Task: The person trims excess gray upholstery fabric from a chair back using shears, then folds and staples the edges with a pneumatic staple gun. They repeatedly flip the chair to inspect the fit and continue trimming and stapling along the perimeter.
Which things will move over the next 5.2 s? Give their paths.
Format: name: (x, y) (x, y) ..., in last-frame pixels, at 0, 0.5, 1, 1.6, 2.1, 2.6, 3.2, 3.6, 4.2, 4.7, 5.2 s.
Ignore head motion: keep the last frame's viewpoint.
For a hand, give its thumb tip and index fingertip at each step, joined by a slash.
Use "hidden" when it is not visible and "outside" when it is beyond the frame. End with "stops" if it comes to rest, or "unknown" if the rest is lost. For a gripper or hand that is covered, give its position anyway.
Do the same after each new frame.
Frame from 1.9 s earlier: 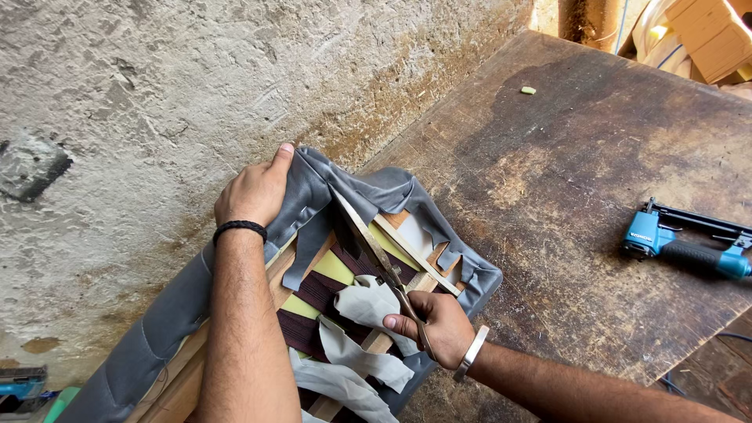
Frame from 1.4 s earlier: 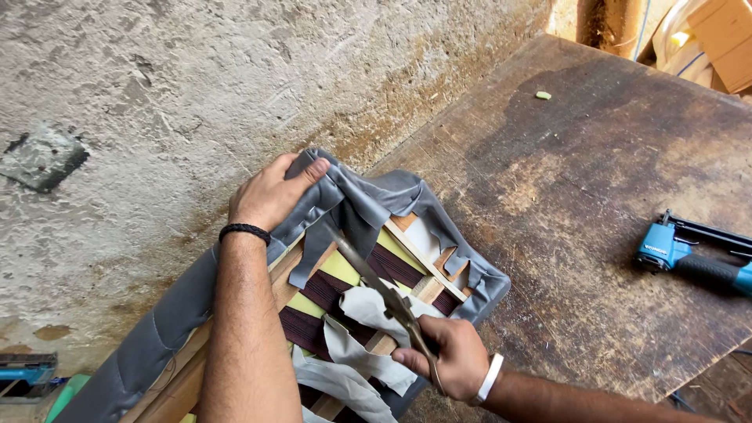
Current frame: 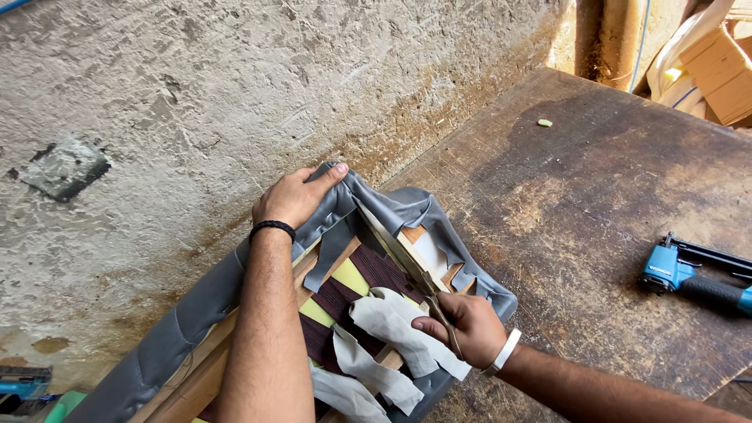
large metal shears: (415, 276) (410, 275) (416, 271) (419, 287) (418, 272) (415, 269) (404, 278) (408, 257) (427, 240) (421, 258) (398, 277)
left hand: (343, 172)/(316, 177) (346, 169)/(320, 178) (351, 169)/(324, 180) (346, 168)/(323, 186) (350, 169)/(321, 181) (353, 171)/(321, 180) (348, 172)/(320, 182) (351, 169)/(325, 182) stops
right hand: (412, 326)/(445, 325) (410, 323)/(434, 335) (411, 326)/(435, 332) (415, 336)/(445, 336) (414, 323)/(434, 333) (413, 321)/(437, 331) (432, 320)/(454, 344) (407, 310)/(437, 310) (441, 279)/(458, 270) (430, 302)/(456, 296) (423, 323)/(444, 353)

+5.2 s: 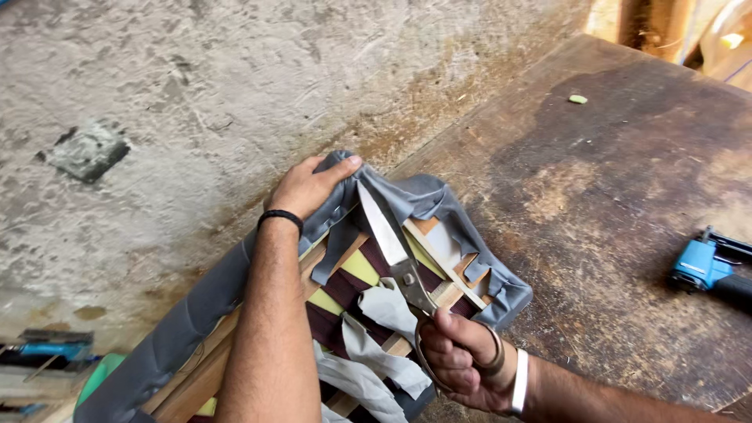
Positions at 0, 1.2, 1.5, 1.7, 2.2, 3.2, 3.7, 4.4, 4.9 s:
large metal shears: (407, 276) (412, 275) (439, 190) (440, 250) (423, 281) (432, 255) (421, 275) (400, 310) (420, 292)
gray upholstered chair back: (325, 300) (326, 296) (325, 298) (325, 296) (332, 300) (328, 307) (326, 322) (334, 327) (337, 318)
left hand: (359, 162)/(340, 166) (358, 163)/(333, 167) (349, 160)/(328, 165) (345, 162)/(330, 168) (355, 161)/(330, 168) (328, 152)/(332, 152) (329, 157)/(335, 159) (337, 160)/(336, 162) (330, 157)/(333, 159)
right hand: (429, 328)/(449, 358) (442, 317)/(462, 345) (464, 235)/(466, 263) (444, 297)/(460, 310) (427, 336)/(448, 346) (420, 296)/(447, 291) (398, 326)/(430, 336) (405, 360)/(412, 379) (423, 344)/(444, 366)

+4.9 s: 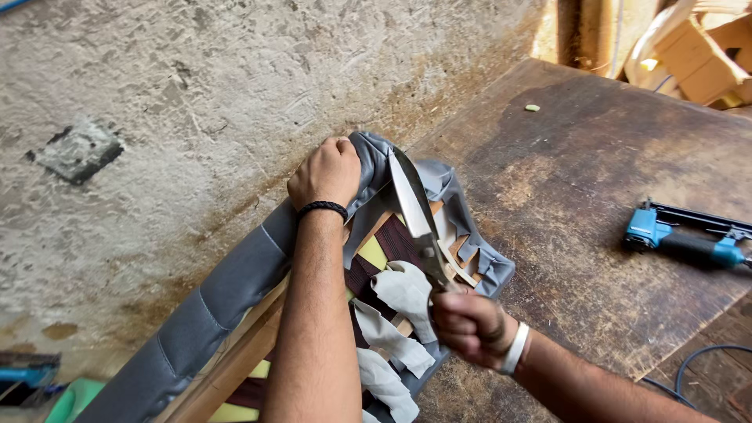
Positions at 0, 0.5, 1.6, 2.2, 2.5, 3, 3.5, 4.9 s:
large metal shears: (429, 251) (433, 224) (424, 236) (429, 244) (446, 232) (449, 221) (443, 278) (420, 265)
gray upholstered chair back: (348, 291) (350, 277) (342, 285) (334, 278) (347, 273) (358, 278) (349, 277) (332, 289)
left hand: (338, 139)/(336, 146) (333, 144)/(329, 148) (333, 143)/(330, 150) (358, 162)/(345, 144) (372, 182)/(361, 157) (344, 176)/(334, 151) (354, 185)/(317, 159) (314, 158)/(305, 165)
right hand: (436, 295)/(455, 315) (432, 283)/(456, 288) (417, 291)/(438, 299) (465, 273)/(473, 303) (493, 256)/(503, 291) (471, 250)/(462, 285) (465, 337)/(460, 340) (428, 298)/(454, 328)

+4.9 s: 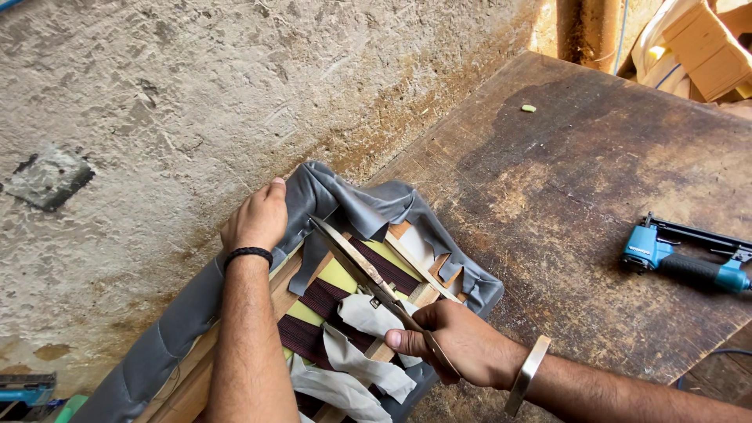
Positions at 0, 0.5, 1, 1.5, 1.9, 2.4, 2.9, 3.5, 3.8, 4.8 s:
large metal shears: (385, 295) (392, 291) (381, 300) (389, 272) (386, 279) (383, 293) (359, 250) (397, 284) (406, 296) (396, 211)
gray upholstered chair back: (303, 313) (308, 309) (305, 311) (297, 304) (295, 303) (299, 298) (294, 283) (296, 306) (294, 319) (307, 310)
left hand: (280, 177)/(275, 181) (277, 180)/(270, 184) (275, 181)/(268, 186) (275, 180)/(268, 186) (275, 180)/(269, 188) (279, 181)/(271, 187) (276, 181)/(275, 191) (272, 184)/(267, 189) (274, 184)/(270, 190) (269, 183)/(268, 202)
right hand: (390, 333)/(421, 361) (399, 342)/(430, 358) (391, 342)/(420, 372) (401, 324)/(431, 312) (395, 324)/(421, 320) (384, 343)/(411, 340) (364, 283)/(380, 268) (406, 325)/(435, 316) (418, 342)/(447, 332) (468, 210)/(501, 182)

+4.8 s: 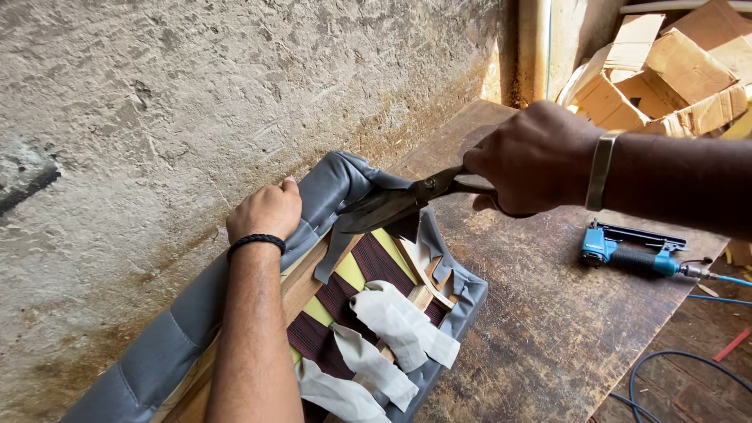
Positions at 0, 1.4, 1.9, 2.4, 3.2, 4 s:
large metal shears: (430, 188) (403, 161) (510, 211) (518, 256) (534, 279) (534, 279)
gray upholstered chair back: (317, 308) (313, 304) (314, 302) (324, 280) (308, 308) (279, 364)
left hand: (287, 180)/(277, 202) (280, 178)/(276, 202) (272, 184)/(264, 204) (261, 190)/(251, 203) (270, 198)/(265, 221) (273, 203)/(270, 227)
right hand: (486, 189)/(510, 166) (461, 176)/(486, 133) (523, 240)/(546, 241) (530, 286)/(540, 288) (253, 189)/(279, 186) (273, 190)/(298, 182)

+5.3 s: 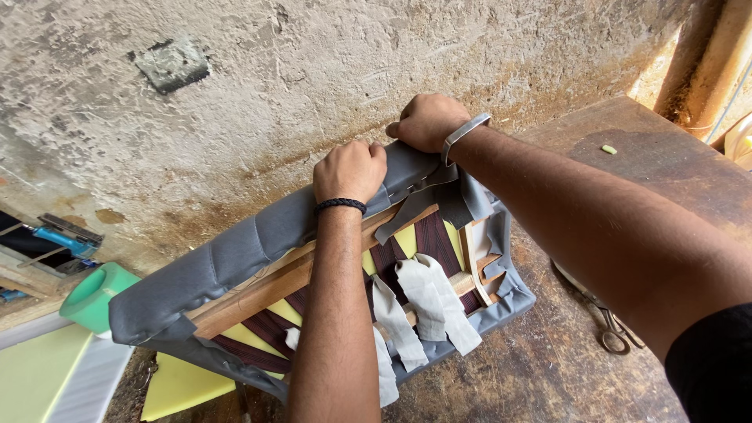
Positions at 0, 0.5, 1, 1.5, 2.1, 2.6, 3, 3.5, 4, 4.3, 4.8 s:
gray upholstered chair back: (341, 280) (340, 278) (339, 278) (339, 274) (342, 268) (344, 267) (349, 264) (358, 260) (366, 251) (376, 252) (375, 255)
right hand: (391, 133)/(407, 133) (392, 133)/(406, 133) (401, 123)/(408, 125) (410, 122)/(411, 124) (444, 168)/(458, 142) (431, 167)/(425, 204) (423, 169)/(434, 207) (415, 188)/(437, 194) (420, 197)/(440, 205) (422, 202)/(440, 207) (408, 184)/(434, 202)

